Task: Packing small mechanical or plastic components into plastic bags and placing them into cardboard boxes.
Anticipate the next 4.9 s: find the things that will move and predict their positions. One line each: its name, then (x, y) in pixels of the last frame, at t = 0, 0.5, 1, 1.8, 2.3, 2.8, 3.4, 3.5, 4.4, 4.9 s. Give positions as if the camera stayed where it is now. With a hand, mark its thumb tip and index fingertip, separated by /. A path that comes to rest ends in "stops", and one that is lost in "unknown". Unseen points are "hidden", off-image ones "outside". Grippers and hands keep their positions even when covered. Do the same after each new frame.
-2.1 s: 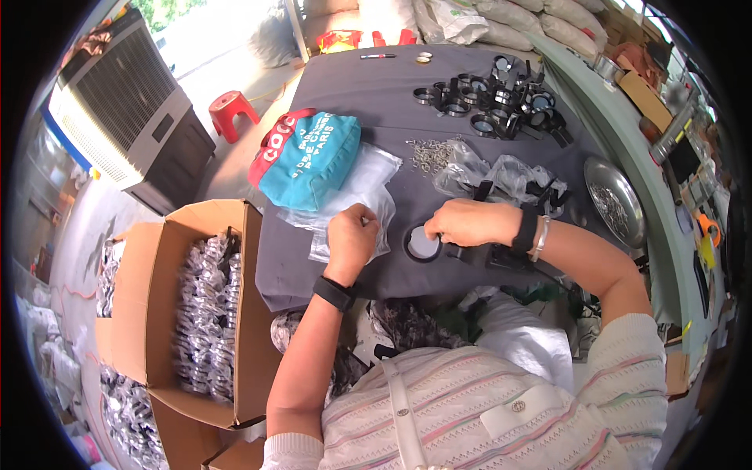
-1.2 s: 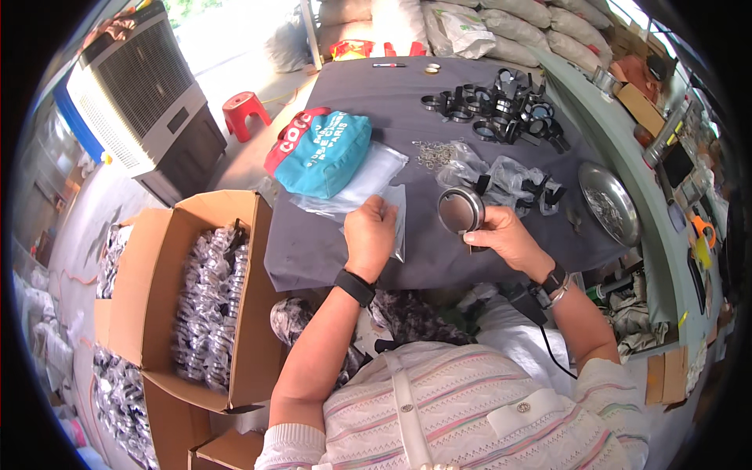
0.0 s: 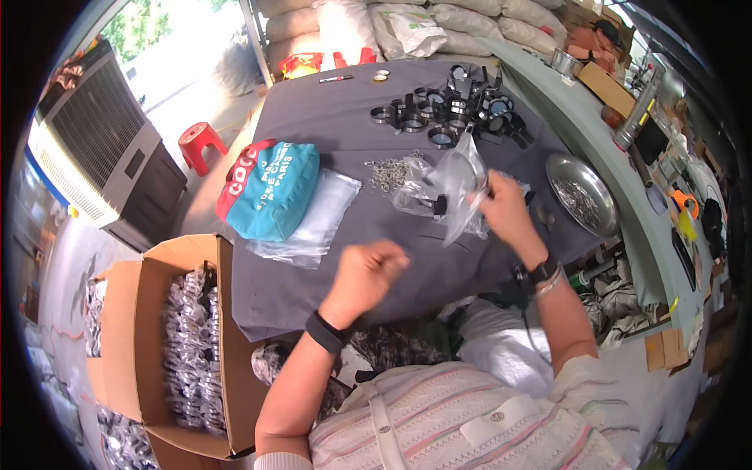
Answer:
clear plastic bag: (461, 184) (476, 197) hidden hidden hidden hidden hidden hidden hidden hidden
round black-rimmed mirror part: (442, 137) (442, 137) (443, 135) (414, 163) (369, 236) (374, 241) (481, 154) (479, 152) hidden hidden
clear plastic bag: hidden hidden hidden (328, 200) (358, 259) (355, 248) (480, 159) (478, 157) (484, 166) (484, 166)
round black-rimmed mirror part: hidden hidden hidden hidden hidden hidden hidden hidden (474, 88) (451, 155)
left hand: (401, 259)/(401, 260) (328, 232)/(325, 234) (334, 220)/(326, 225) (329, 217)/(324, 214) (350, 240)/(353, 241) (398, 272)/(399, 276) (352, 239)/(348, 234) (340, 227)/(330, 225) (326, 221)/(317, 226) (316, 222)/(313, 221)
right hand: (472, 196)/(475, 192) (454, 126)/(452, 125) (450, 147)/(449, 139) (426, 189)/(417, 176) (379, 252)/(363, 243) (382, 257)/(378, 233) (489, 168)/(493, 160) (495, 164)/(491, 155) (481, 91)/(471, 80) (426, 277)/(416, 262)

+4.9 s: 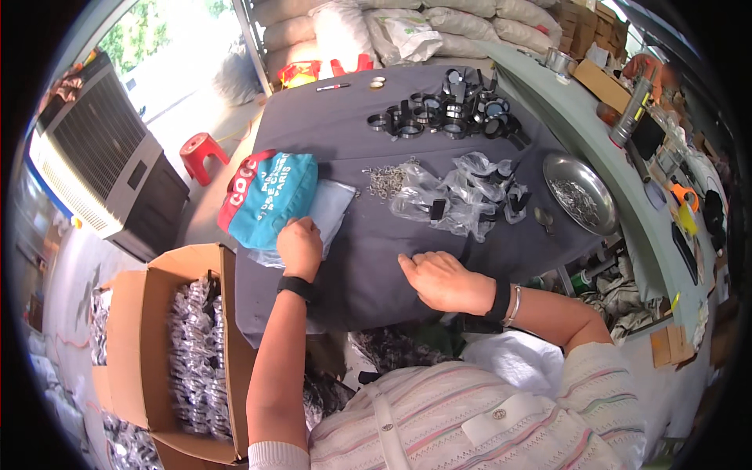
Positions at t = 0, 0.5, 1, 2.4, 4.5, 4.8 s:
round black-rimmed mirror part: (445, 158) (415, 248) (390, 269) (419, 222) stops
clear plastic bag: hidden (338, 231) (379, 264) (421, 226) stops
round black-rimmed mirror part: (408, 130) (408, 130) (408, 130) (408, 130) (395, 257) (395, 261)
clear plastic bag: hidden hidden hidden hidden (352, 233) (367, 246)
left hand: (316, 229)/(313, 228) (330, 234)/(329, 239) (379, 266)/(381, 273) (329, 237)/(326, 238) (341, 242)/(331, 247) (359, 249)/(348, 259)
right hand: (425, 281)/(414, 266) (435, 257)/(436, 255) (407, 282)/(389, 269) (423, 176)/(419, 172) (401, 286)/(398, 280) (400, 291)/(392, 277)

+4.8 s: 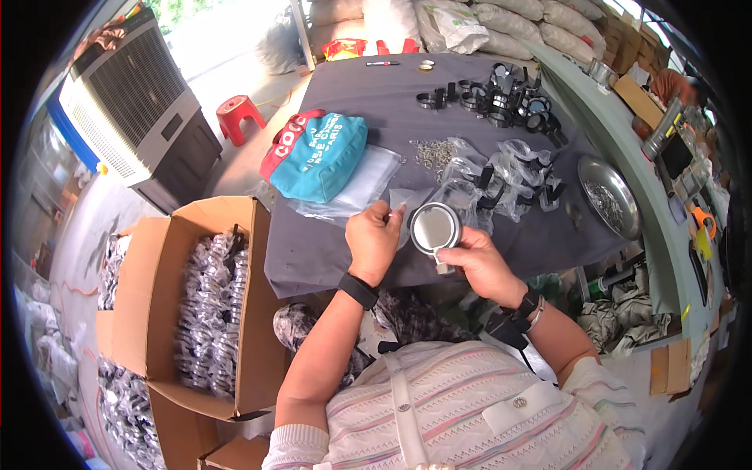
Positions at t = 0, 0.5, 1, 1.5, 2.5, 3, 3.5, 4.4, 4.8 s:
clear plastic bag: (408, 211) (419, 240) (420, 232) (430, 212) (430, 212) hidden hidden hidden hidden
round black-rimmed mirror part: (428, 99) (428, 99) (428, 99) (428, 99) (406, 92) (404, 170) (399, 216) (412, 162) (421, 180)
clear plastic bag: hidden hidden hidden hidden hidden (378, 178) (384, 214) (412, 163) (418, 179)
left hand: (401, 212)/(388, 221) (398, 216)/(402, 223) (443, 277)/(446, 283) (371, 197)/(367, 199) (366, 189)/(362, 191) (387, 188)/(372, 189) (367, 204)/(374, 205) (376, 194)/(368, 193) (369, 203)/(368, 205)
right hand: (438, 254)/(431, 241) (440, 252)/(429, 242) (438, 231)/(429, 219) (433, 179)/(428, 174) (419, 102)/(418, 99) (420, 185)/(406, 176) (412, 232)/(404, 229) (428, 175)/(424, 172) (427, 140)/(429, 134)

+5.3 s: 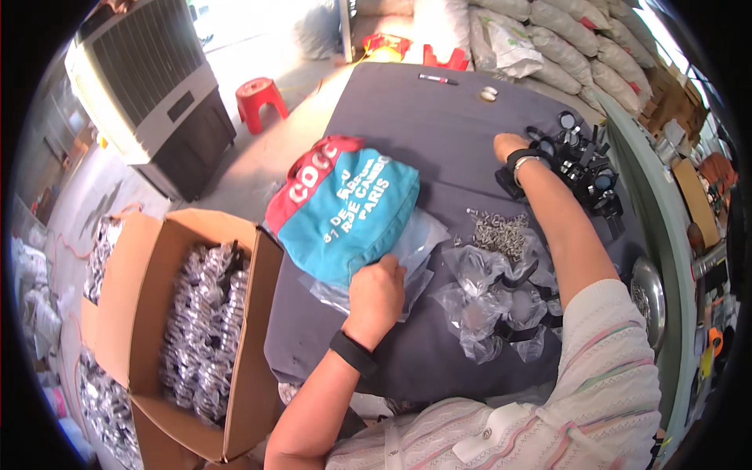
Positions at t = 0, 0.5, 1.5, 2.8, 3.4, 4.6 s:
round black-rimmed mirror part: (506, 132) (492, 118) (466, 354) (448, 340) (467, 302) (452, 322)
clear plastic bag: hidden hidden (423, 329) (445, 344) (462, 307) (450, 321)
left hand: (402, 274)/(393, 275) (400, 275)/(396, 278) (433, 322)/(434, 319) (471, 398)/(458, 400) (415, 285)/(404, 278) (456, 415)/(456, 414)
right hand: (502, 150)/(503, 146) (499, 135)/(499, 126) (474, 383)/(458, 355) (457, 355)/(450, 317) (484, 314)/(485, 307) (462, 346)/(461, 331)

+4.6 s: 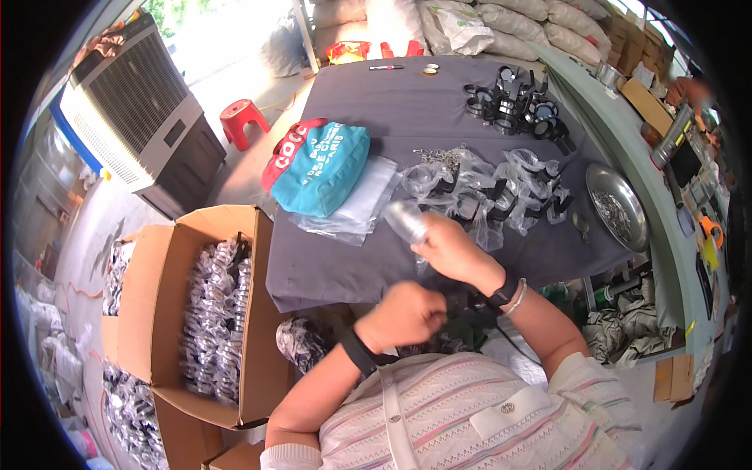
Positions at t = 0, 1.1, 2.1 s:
left hand: (433, 309)/(433, 308) (360, 216)/(358, 222) (379, 195)/(381, 193)
right hand: (422, 243)/(418, 231) (463, 108)/(468, 110) (526, 74)/(525, 61)

